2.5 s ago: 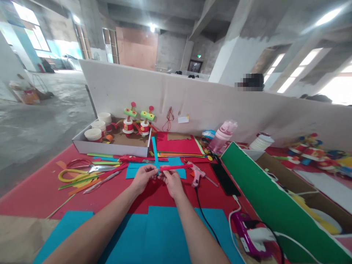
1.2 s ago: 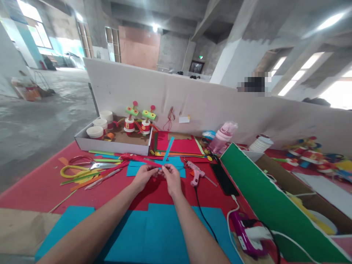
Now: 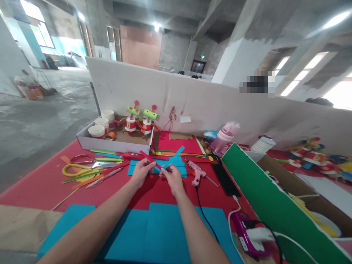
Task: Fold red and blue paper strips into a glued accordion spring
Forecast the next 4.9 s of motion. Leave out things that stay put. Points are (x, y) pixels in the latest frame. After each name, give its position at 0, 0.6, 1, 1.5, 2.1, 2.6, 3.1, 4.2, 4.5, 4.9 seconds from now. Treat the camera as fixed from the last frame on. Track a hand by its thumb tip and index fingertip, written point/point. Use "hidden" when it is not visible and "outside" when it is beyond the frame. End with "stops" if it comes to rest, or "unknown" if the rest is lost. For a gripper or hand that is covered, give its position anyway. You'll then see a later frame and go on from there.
left hand: (156, 162)/(152, 167) (153, 159)/(154, 160) (162, 168)/(160, 168) (160, 166)/(158, 168) (160, 167)/(159, 169) (161, 169)/(161, 170) (160, 168)/(159, 170) stops

